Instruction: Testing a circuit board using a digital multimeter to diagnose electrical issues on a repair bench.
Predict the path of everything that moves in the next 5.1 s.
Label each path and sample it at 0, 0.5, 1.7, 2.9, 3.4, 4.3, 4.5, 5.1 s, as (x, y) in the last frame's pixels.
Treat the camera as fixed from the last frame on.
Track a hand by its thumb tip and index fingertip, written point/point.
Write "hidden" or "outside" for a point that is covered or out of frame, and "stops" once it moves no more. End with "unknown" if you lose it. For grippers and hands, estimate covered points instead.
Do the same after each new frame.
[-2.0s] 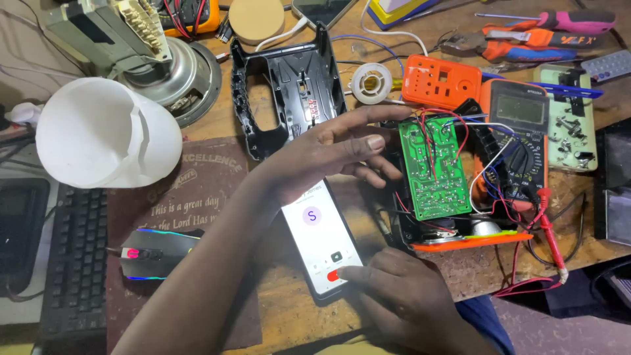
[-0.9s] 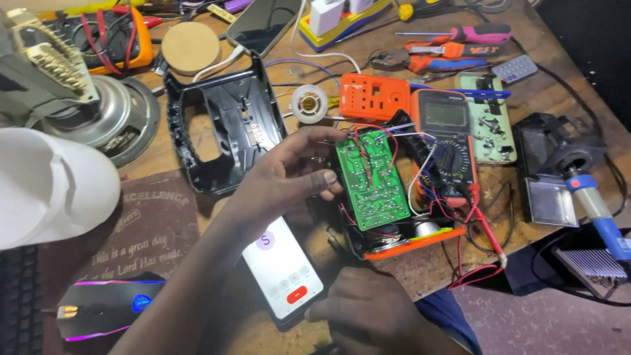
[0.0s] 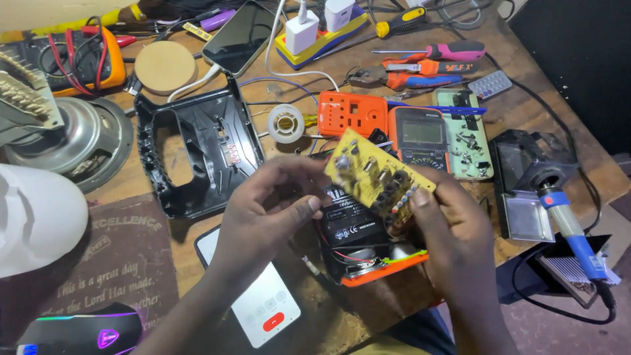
green and yellow circuit board: (380, 180) (367, 183) (368, 181) (362, 193) (361, 194) (358, 194) (351, 192) (354, 189)
left hand: (319, 205)/(320, 173) (325, 217)/(346, 199) (329, 219)/(351, 182) (334, 216)/(347, 179) (345, 223)/(354, 199) (369, 240)/(355, 206) (363, 240)/(349, 207) (365, 236)/(350, 204)
right hand: (418, 192)/(401, 173) (408, 190)/(393, 161) (410, 190)/(394, 161) (397, 217)/(384, 185) (397, 217)/(380, 188) (402, 216)/(385, 186) (407, 212)/(388, 194) (408, 213)/(391, 196)

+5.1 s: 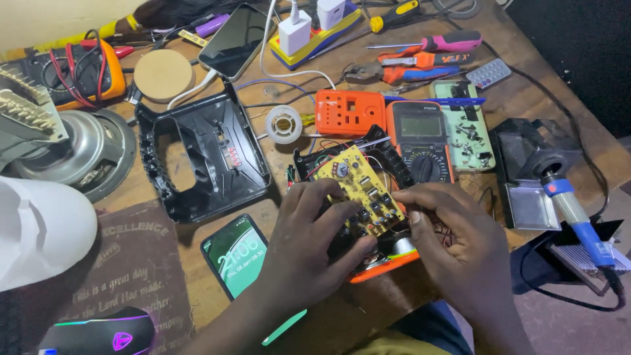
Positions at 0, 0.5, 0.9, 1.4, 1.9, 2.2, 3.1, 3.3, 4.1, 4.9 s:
left hand: (372, 240)/(355, 207) (373, 241)/(356, 207) (374, 242)/(357, 209) (360, 240)/(354, 210) stops
right hand: (414, 214)/(397, 198) (422, 217)/(401, 199) (434, 221)/(412, 201) (389, 221)/(382, 208) (388, 221)/(386, 220) (387, 220)/(386, 214) (426, 205)/(412, 218) (513, 198)/(479, 268) (509, 174)/(477, 175) (435, 196)/(428, 217)

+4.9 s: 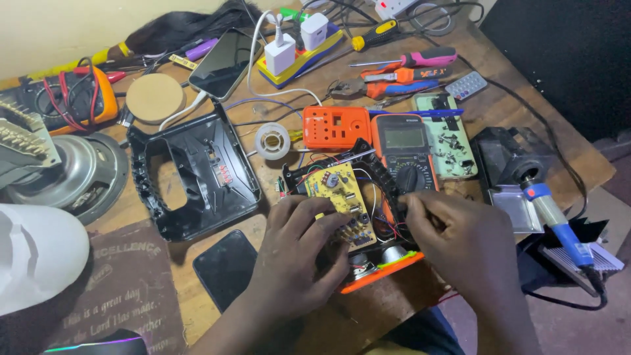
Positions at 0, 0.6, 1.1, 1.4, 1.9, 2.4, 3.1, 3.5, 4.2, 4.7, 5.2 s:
right hand: (415, 202)/(411, 223) (372, 221)/(364, 216) (379, 221)/(371, 216) (370, 218)/(366, 216) (375, 218)/(365, 214) (375, 218)/(364, 212) (375, 215)/(363, 210) (375, 220)/(365, 213) (381, 223)/(372, 220) (380, 224)/(371, 224) (385, 228)/(377, 231)

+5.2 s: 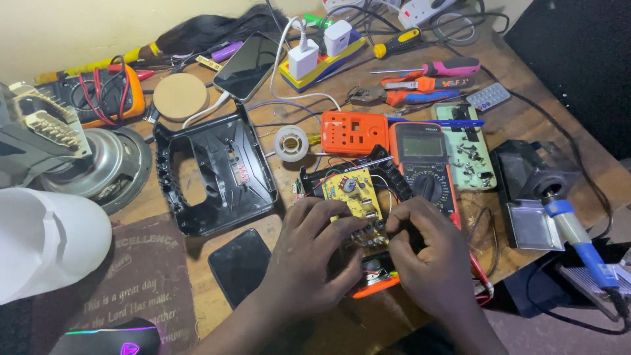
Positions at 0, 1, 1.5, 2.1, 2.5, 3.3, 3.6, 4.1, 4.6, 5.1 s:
red multimeter probe: (478, 270) (478, 270) (478, 270) (478, 270) (478, 270) (478, 270) (478, 270) (478, 270) (493, 253) (463, 264)
left hand: (363, 251)/(361, 221) (361, 249)/(360, 223) (326, 222)/(319, 197) (330, 222)/(329, 199) (362, 254)/(356, 223) (361, 244)/(355, 218) (361, 246)/(355, 220) (356, 242)/(342, 211) (347, 237)/(347, 215) (301, 268)/(298, 268)
right hand: (402, 235)/(393, 237) (373, 224)/(380, 223) (375, 231)/(381, 204) (374, 233)/(369, 213) (380, 227)/(374, 212) (389, 216)/(372, 207) (394, 220)/(385, 201) (489, 234)/(476, 223) (489, 258)/(481, 233) (452, 278)/(434, 238)

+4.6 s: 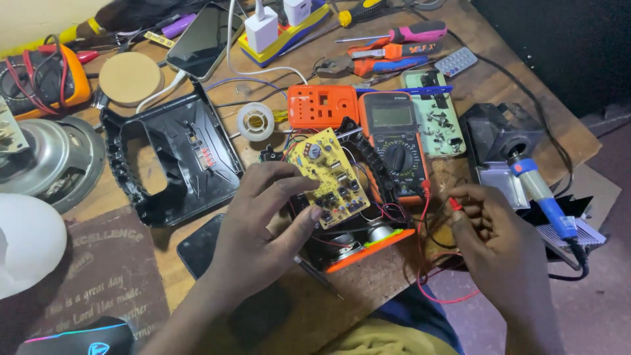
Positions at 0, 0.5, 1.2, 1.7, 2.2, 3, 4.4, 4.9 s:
green and yellow circuit board: (328, 178) (327, 181) (327, 181) (327, 181) (327, 181) (318, 189) (319, 211) (316, 209)
red multimeter probe: (460, 212) (431, 226) (422, 198) (369, 281) (353, 257) (329, 222) (364, 216) (360, 211)
black multimeter probe: (314, 274) (314, 274) (341, 299) (334, 247) (257, 178) (272, 203) (288, 201) (285, 201)
left hand: (316, 210)/(315, 188) (276, 248)/(274, 247) (302, 295)/(279, 298) (295, 217)/(274, 245) (263, 189)/(285, 172) (267, 189)/(288, 184) (312, 206)/(310, 208) (306, 206)/(306, 202)
right hand: (461, 220)/(453, 196) (427, 243)/(407, 205) (428, 197)/(417, 181) (352, 267)/(346, 242) (403, 180)/(376, 169) (325, 259)/(317, 232) (355, 214)/(352, 207) (349, 211)/(347, 201)

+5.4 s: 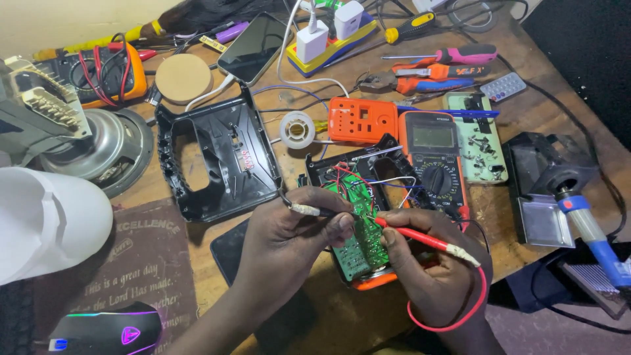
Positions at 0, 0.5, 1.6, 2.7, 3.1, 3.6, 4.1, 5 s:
right hand: (388, 229)/(388, 220) (387, 229)/(388, 223) (390, 228)/(386, 221) (396, 235)/(392, 231) (392, 237)/(390, 232) (394, 239)/(393, 234) (398, 240)/(395, 236) (395, 237)/(390, 231)

